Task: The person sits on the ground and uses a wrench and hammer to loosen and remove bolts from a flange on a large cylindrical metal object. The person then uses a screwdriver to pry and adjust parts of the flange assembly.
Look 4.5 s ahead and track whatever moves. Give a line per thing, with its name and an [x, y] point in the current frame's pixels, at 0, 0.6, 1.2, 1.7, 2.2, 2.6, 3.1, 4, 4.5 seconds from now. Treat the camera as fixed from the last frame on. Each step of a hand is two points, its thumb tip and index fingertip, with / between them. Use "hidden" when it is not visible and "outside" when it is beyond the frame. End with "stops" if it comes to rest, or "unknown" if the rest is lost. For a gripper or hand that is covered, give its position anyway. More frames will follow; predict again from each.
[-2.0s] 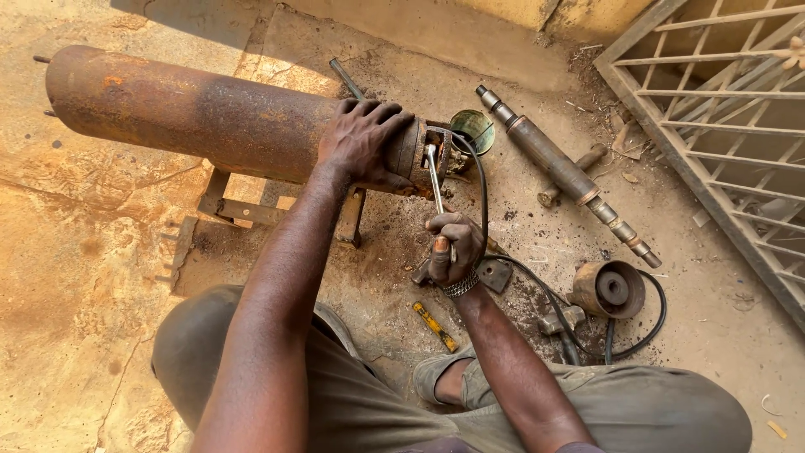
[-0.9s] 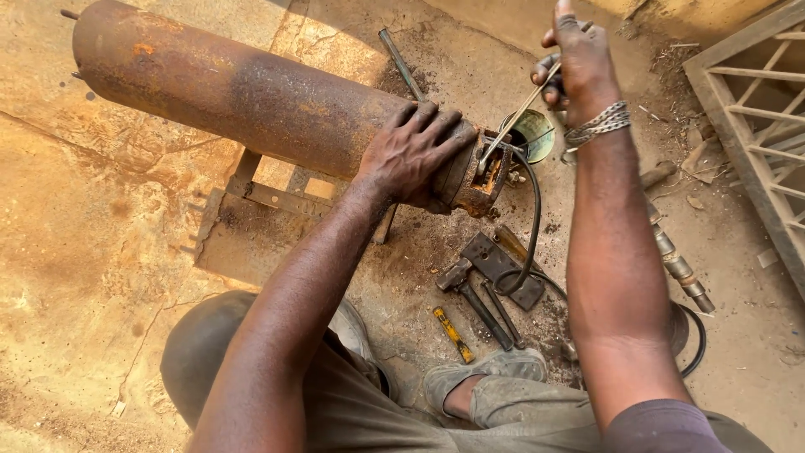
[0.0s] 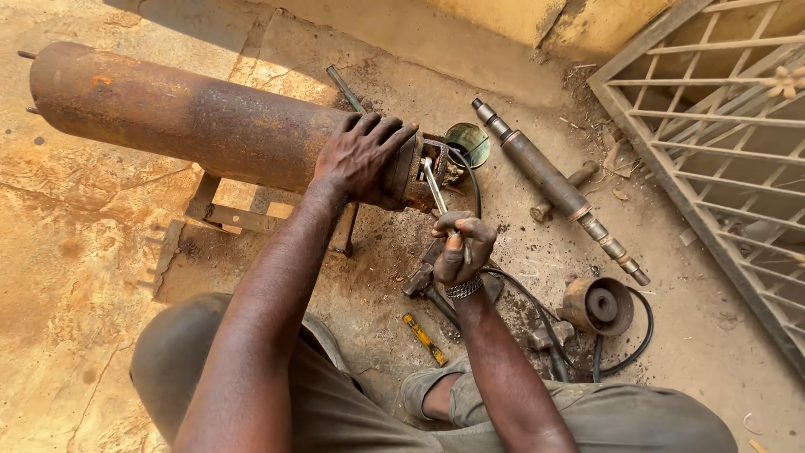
silver wrench: [441, 206] [450, 196] [455, 202] [460, 219] [461, 130] [458, 113] [459, 194] [485, 136] [483, 104]
left hand: [393, 217]/[410, 121] [396, 216]/[415, 124] [399, 187]/[424, 122] [405, 237]/[422, 144] [400, 242]/[417, 155] [395, 230]/[409, 143] [399, 221]/[413, 135] [419, 204]/[428, 153] [382, 220]/[411, 135]
right hand: [459, 234]/[461, 225] [477, 203]/[474, 195] [475, 209]/[496, 209] [501, 235]/[520, 229] [492, 8]/[484, 30] [492, 8]/[474, 40] [521, 229]/[491, 228] [540, 49]/[534, 42] [543, 7]/[513, 42]

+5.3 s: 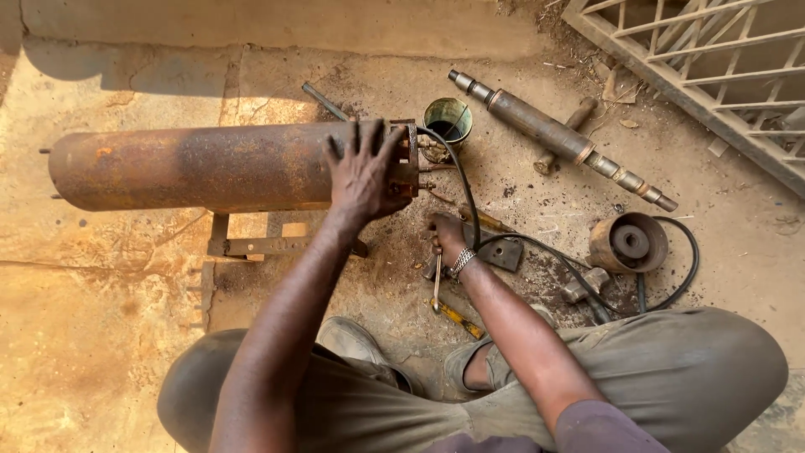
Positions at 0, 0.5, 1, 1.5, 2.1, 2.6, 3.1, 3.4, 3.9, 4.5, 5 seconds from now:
large rusty metal cylinder with flange: [233, 167] [250, 174] [235, 173] [243, 168] [242, 165] [237, 171] [232, 174] stops
silver wrench: [436, 274] [442, 250] [449, 216] [460, 162] [451, 167] [432, 194] [428, 207] [435, 193] [443, 95] [432, 190] [432, 189]
left hand: [396, 200]/[391, 123] [433, 185]/[431, 133] [429, 163]/[426, 129] [407, 145]/[413, 121] [406, 131]/[420, 103] [397, 210]/[429, 135] [403, 216]/[426, 150] [408, 214]/[420, 138] [413, 205]/[398, 134] [402, 202]/[388, 122] [400, 202]/[389, 115]
right hand: [424, 208]/[422, 212] [406, 151]/[413, 147] [421, 193]/[431, 179] [488, 153]/[476, 156] [480, 185]/[476, 180] [454, 240]/[454, 228] [448, 262]/[444, 248] [465, 212]/[460, 213] [432, 52]/[436, 54] [440, 200]/[444, 201] [436, 204]/[442, 204]

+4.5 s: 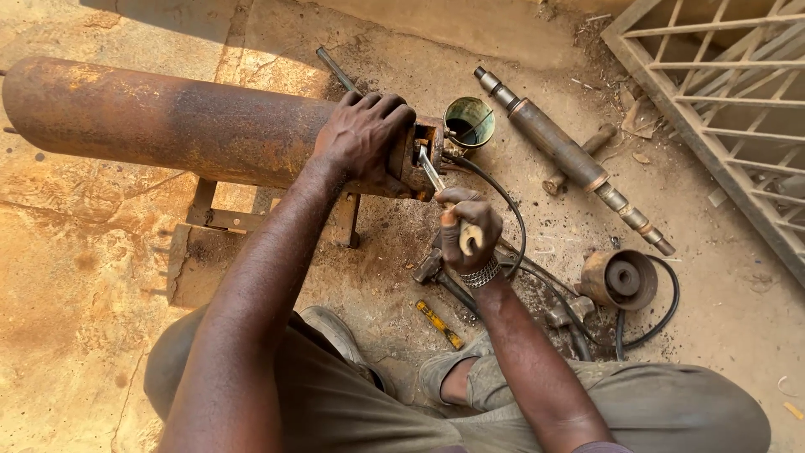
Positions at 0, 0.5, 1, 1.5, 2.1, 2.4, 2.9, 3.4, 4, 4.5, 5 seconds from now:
silver wrench: [444, 195] [443, 193] [457, 127] [452, 191] [438, 204] [431, 201] [432, 213] [465, 70] [473, 49] [558, 215] [558, 215]
metal-handled hammer: [452, 287] [452, 287] [452, 287] [452, 287] [452, 287] [452, 287] [452, 287] [452, 287] [452, 287] [452, 287] [473, 297]
left hand: [406, 198]/[407, 110] [403, 197]/[408, 102] [411, 200]/[417, 104] [409, 200]/[413, 112] [405, 195]/[432, 142] [407, 198]/[427, 141] [408, 202]/[431, 127] [427, 202]/[410, 125] [420, 132]/[403, 126] [366, 87]/[353, 97] [362, 109]/[346, 78]
right hand: [451, 207]/[454, 208] [444, 210]/[450, 211] [449, 109]/[441, 123] [458, 186]/[448, 193] [437, 214]/[430, 215] [430, 223]/[424, 219] [450, 263]/[452, 244] outside outside [400, 260]/[398, 255] [429, 281]/[432, 246]

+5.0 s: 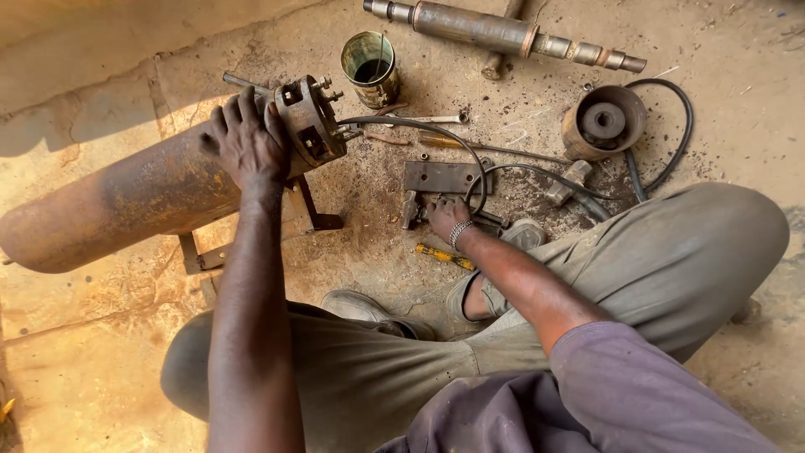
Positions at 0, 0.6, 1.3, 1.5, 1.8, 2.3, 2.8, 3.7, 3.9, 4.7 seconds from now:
metal-handled hammer: [450, 219] [506, 174] [538, 8] [545, 2] [541, 22] [561, 79] [494, 121] [583, 67] [484, 106] [524, 19]
long dark bolt: [491, 219] [491, 219] [457, 210] [452, 203] [386, 126] [394, 130] [401, 144] [397, 135] [397, 138] [378, 107]
left hand: [274, 108]/[248, 90] [353, 150]/[350, 116] [503, 223]/[505, 216] [472, 200]/[472, 204] [417, 112]/[414, 114] [419, 113]/[417, 126] [421, 125]/[420, 135] [403, 123]/[423, 93] [410, 130]/[416, 119] [386, 90]/[393, 67]
right hand: [435, 224]/[423, 192] [479, 174]/[484, 175] [524, 51]/[512, 68] outside/[513, 1] outside/[512, 11] [556, 48]/[545, 60] [468, 121]/[469, 122] [622, 48]/[591, 62] [469, 124]/[472, 124] [514, 71]/[509, 78]

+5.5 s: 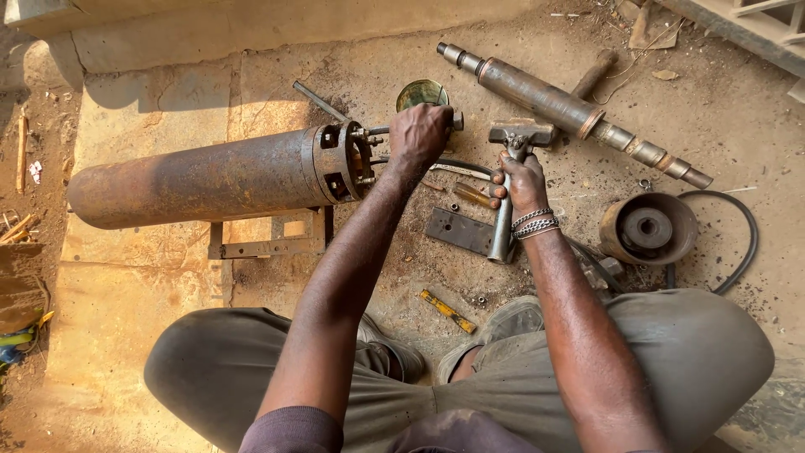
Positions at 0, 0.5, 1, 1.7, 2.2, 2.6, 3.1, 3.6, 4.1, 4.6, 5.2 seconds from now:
large rusty metal cylinder with flange: [220, 179] [220, 179] [220, 179] [220, 179] [220, 179] [237, 179] [236, 182] [219, 184] [231, 183] [240, 177] [241, 178]
silver wrench: [455, 171] [455, 171] [455, 171] [455, 171] [455, 171] [455, 171] [455, 171] [447, 171] [458, 137] [455, 133] [277, 168]
metal-handled hammer: [511, 182] [503, 174] [539, 178] [519, 206] [544, 208] [557, 225] [547, 182] [526, 192] stops
long dark bolt: [415, 126] [420, 128] [423, 151] [453, 147] hidden hidden hidden [572, 171] stops
left hand: [446, 101]/[442, 104] [439, 118]/[441, 125] [452, 115]/[460, 102] [477, 134]/[483, 133] [419, 130]/[401, 77] [359, 190]/[347, 107] [368, 206]/[350, 118] [373, 211]/[351, 116] [390, 157]/[377, 112] [396, 175]/[379, 111] [398, 179]/[376, 104]
right hand: [499, 156]/[505, 154] [488, 138]/[498, 141] [542, 142]/[540, 147] [525, 167]/[532, 161] [546, 174]/[563, 161] [558, 219]/[582, 195] [557, 189]/[546, 155] [491, 177]/[479, 164] [497, 148]/[502, 128] [527, 100]/[525, 104] [394, 123]/[397, 128]

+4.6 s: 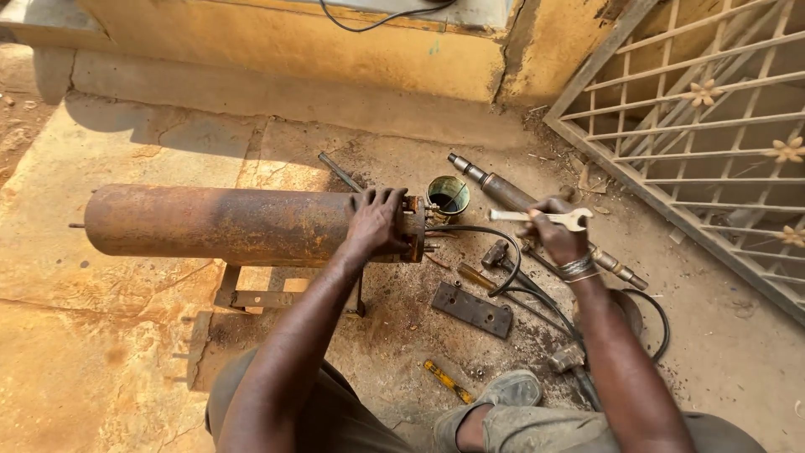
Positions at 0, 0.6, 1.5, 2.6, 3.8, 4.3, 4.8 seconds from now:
silver wrench: [538, 218] [432, 216] [427, 190] hidden hidden hidden hidden
long screwdriver with amber handle: [508, 297] [508, 297] [508, 297] [501, 304] [474, 308] [432, 291] [422, 280]
left hand: [401, 250]/[395, 193] [406, 253]/[397, 187] [413, 251]/[410, 195] [433, 168]/[444, 160] [449, 147]/[445, 168] [451, 143]/[455, 150] [444, 140]/[449, 130]
right hand: [531, 208]/[528, 211] [436, 205]/[434, 209] [439, 157]/[443, 151] [440, 305]/[445, 267] [485, 377]/[496, 347] [436, 346]/[450, 305] [413, 328]/[444, 291]

